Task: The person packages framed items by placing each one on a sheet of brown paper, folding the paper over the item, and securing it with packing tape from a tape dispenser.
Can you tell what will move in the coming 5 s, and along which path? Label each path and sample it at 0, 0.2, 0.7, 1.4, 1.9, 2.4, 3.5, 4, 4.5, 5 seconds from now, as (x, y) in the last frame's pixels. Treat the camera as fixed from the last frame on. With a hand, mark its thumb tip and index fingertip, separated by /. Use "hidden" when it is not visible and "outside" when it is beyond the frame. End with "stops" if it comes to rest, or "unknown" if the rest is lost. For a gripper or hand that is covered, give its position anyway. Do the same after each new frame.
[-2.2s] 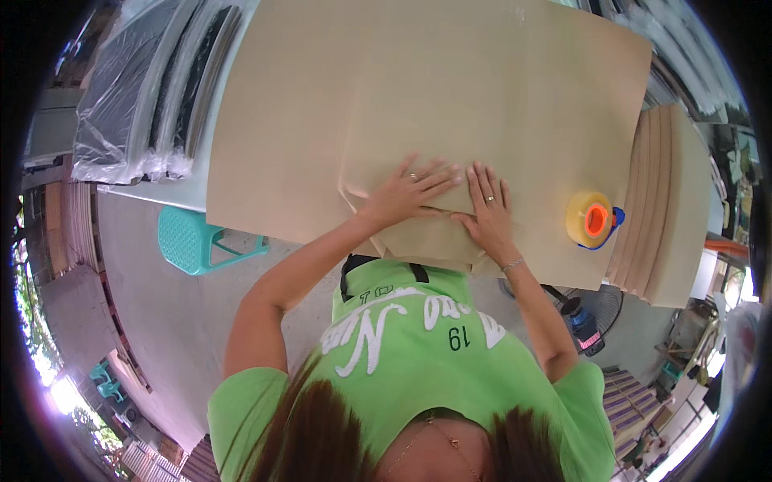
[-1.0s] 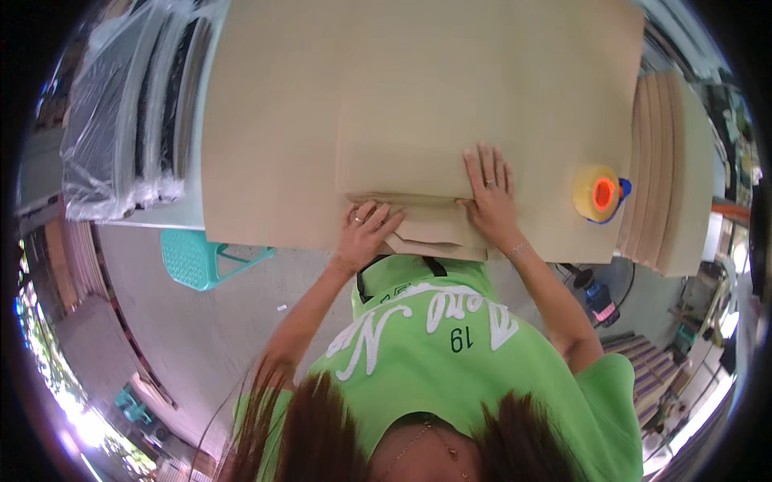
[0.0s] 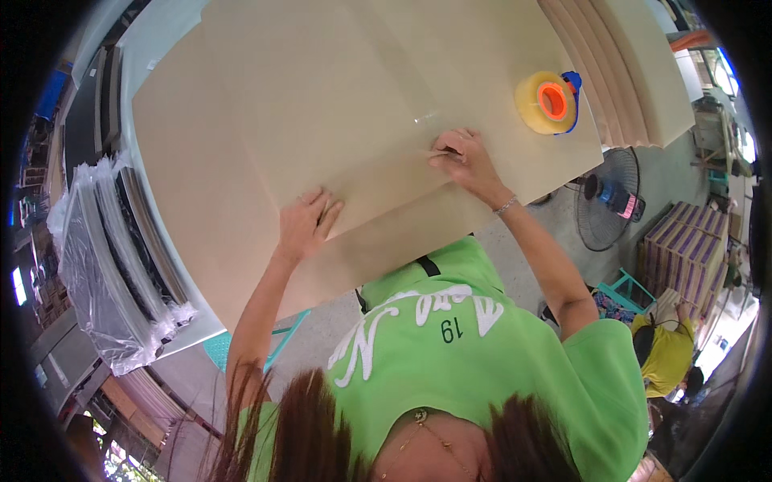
brown paper-wrapped package: (323, 90) (319, 94) (325, 99) (319, 99) (323, 92) (322, 97) (351, 98) (351, 106) (344, 101) (356, 101)
packing tape dispenser: (548, 101) (548, 101) (548, 101) (548, 101) (548, 101) (548, 101) (292, 184) (297, 180) (442, 123) (520, 92)
left hand: (342, 205)/(332, 205) (341, 191)/(335, 191) (341, 192)/(336, 191) (316, 245)/(330, 230) (350, 231)/(345, 214) (413, 195)/(375, 171) (344, 169)/(314, 194) (341, 187)/(315, 211) (340, 186)/(314, 208) (371, 151)/(337, 168)
right hand: (438, 161)/(438, 154) (432, 161)/(436, 148) (477, 167)/(470, 150) (441, 150)/(450, 147) (441, 145)/(451, 143) (428, 122)/(432, 99) (272, 211)/(241, 192) (276, 217)/(270, 203) (410, 135)/(394, 127) (491, 101)/(469, 93)

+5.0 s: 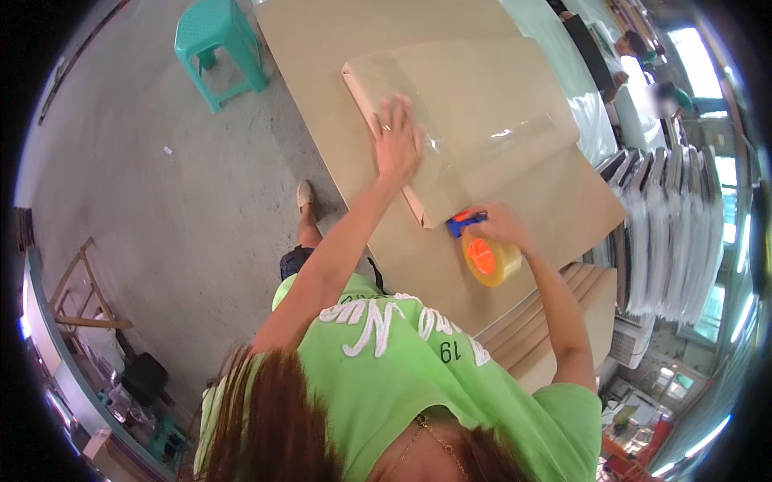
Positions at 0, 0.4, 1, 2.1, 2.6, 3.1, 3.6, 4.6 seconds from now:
brown paper-wrapped package: (464, 123) (462, 113) (475, 106) (437, 81) (436, 77) (435, 85) (433, 92) (424, 88)
packing tape dispenser: (486, 251) (480, 283) (486, 290) stops
left hand: (421, 134)/(410, 106) (447, 158)/(452, 138) (366, 62)/(375, 56) (377, 69)/(364, 56) (410, 8)/(418, 18) (316, 37)/(354, 43) (308, 45)/(351, 57) (314, 82)/(328, 66)
right hand: (470, 231)/(470, 217) (504, 278)/(496, 265) (469, 223)/(483, 226) (524, 137)/(520, 143) (449, 163)/(450, 171) (427, 201)/(438, 160) (403, 197)/(411, 147) (378, 190)/(396, 188)

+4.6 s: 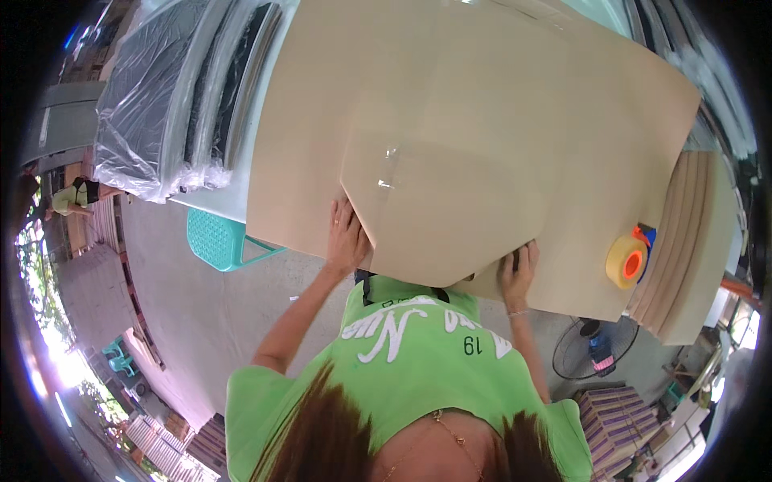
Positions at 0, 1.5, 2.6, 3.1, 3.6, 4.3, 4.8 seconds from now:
brown paper-wrapped package: (452, 127) (478, 136) (460, 114) (464, 116) (466, 123) (466, 121) (454, 105)
left hand: (373, 227)/(363, 201) (337, 169)/(349, 180) (457, 23)/outside (412, 224)/(435, 207) (485, 81)/(501, 57) (448, 220)/(472, 185) (454, 215)/(474, 173)
right hand: (507, 253)/(518, 240) (540, 232)/(520, 241) (553, 57)/(557, 39) (470, 215)/(458, 188) (504, 83)/(510, 55) (492, 231)/(497, 189) (455, 212)/(475, 166)

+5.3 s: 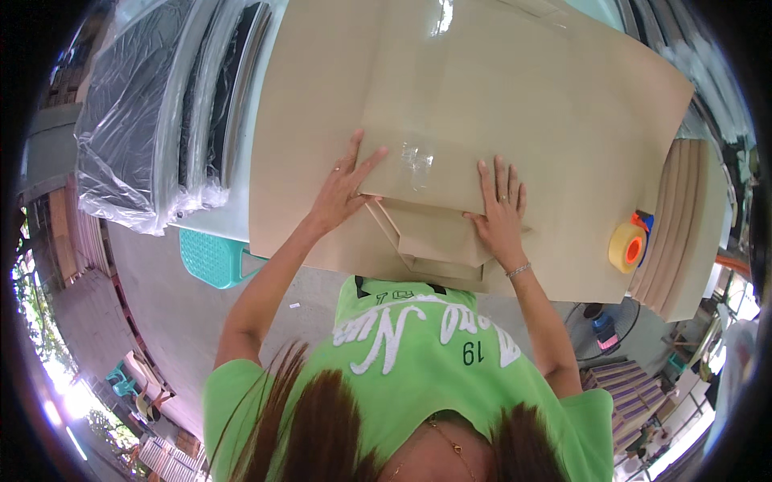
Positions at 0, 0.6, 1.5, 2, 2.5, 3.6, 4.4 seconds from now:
brown paper-wrapped package: (456, 102) (457, 103) (479, 107) (477, 104) (480, 112) (478, 107) (474, 103)
left hand: (381, 197)/(383, 148) (383, 232)/(393, 202) (403, 201)/(406, 194) (424, 187)/(414, 180) (437, 166)/(428, 163) (427, 169)/(429, 153) (419, 210)/(433, 184)
right hand: (470, 211)/(484, 163) (478, 211)/(485, 163) (533, 228)/(533, 185) (554, 233)/(556, 212) (512, 185)/(517, 185) (516, 193)/(525, 195) (517, 186)/(524, 190)

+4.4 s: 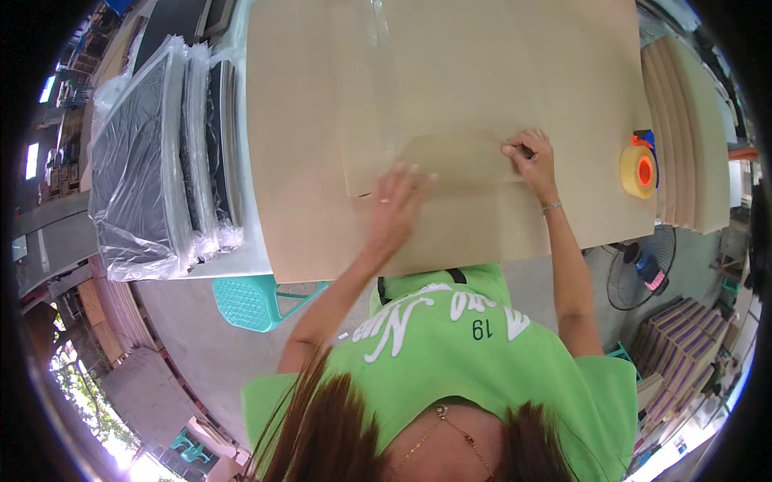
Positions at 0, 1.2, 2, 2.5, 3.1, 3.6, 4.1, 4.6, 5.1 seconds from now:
brown paper-wrapped package: (437, 84) (488, 95) (492, 146) (493, 144) (495, 142) (487, 134) (470, 116) (434, 94) (356, 479)
packing tape dispenser: (639, 167) (631, 162) (384, 139) (385, 140) (594, 144) (622, 131) (621, 148) (632, 150) (632, 150)
left hand: (422, 200)/(424, 170) (441, 162)/(412, 144) (427, 141)/(395, 151) unknown
right hand: (506, 147)/(514, 149) (640, 167)/(639, 149) (340, 153)/(322, 131) (343, 147)/(339, 133) (578, 133)/(559, 121) (608, 107)/(604, 110) (624, 133)/(629, 118) (541, 129)/(541, 112) (674, 232)/(662, 183)

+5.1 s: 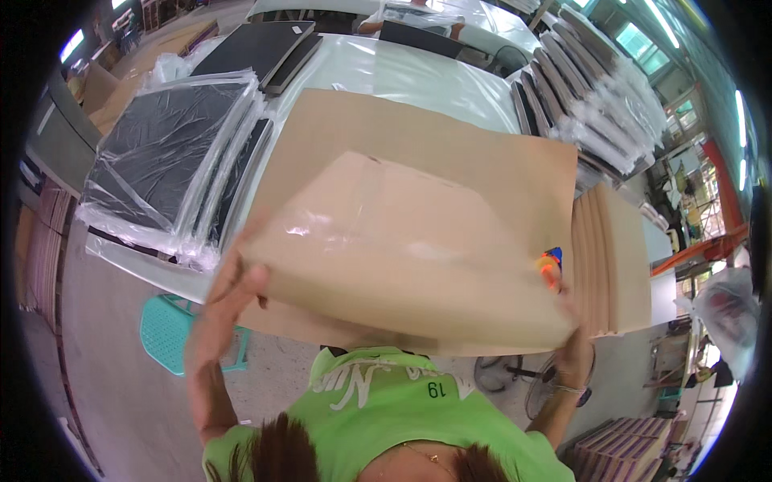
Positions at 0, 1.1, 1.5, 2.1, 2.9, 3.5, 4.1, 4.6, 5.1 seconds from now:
brown paper-wrapped package: (404, 247) (650, 282) (672, 247) (648, 253) (557, 368) stops
plastic-wrapped dark framed panel: (163, 151) (163, 151) (163, 151) (163, 151) (163, 151) (142, 161) (150, 182) (153, 201) (175, 228)
left hand: (265, 258)/(259, 216) (524, 312)/(518, 266) (661, 242)/(653, 228) (611, 229)/(591, 211) (371, 283)/(371, 273) (218, 350)/(225, 337) (149, 266)/(156, 261) (137, 267)/(152, 236) (132, 270)/(140, 265)
right hand: (564, 292)/(554, 268) (642, 354)/(643, 342) (705, 270)/(702, 262) (643, 248)/(646, 246) (539, 213)/(529, 201) (182, 163)/(186, 169) (200, 193)/(206, 197) (225, 239)/(204, 217) (247, 152)/(258, 151)

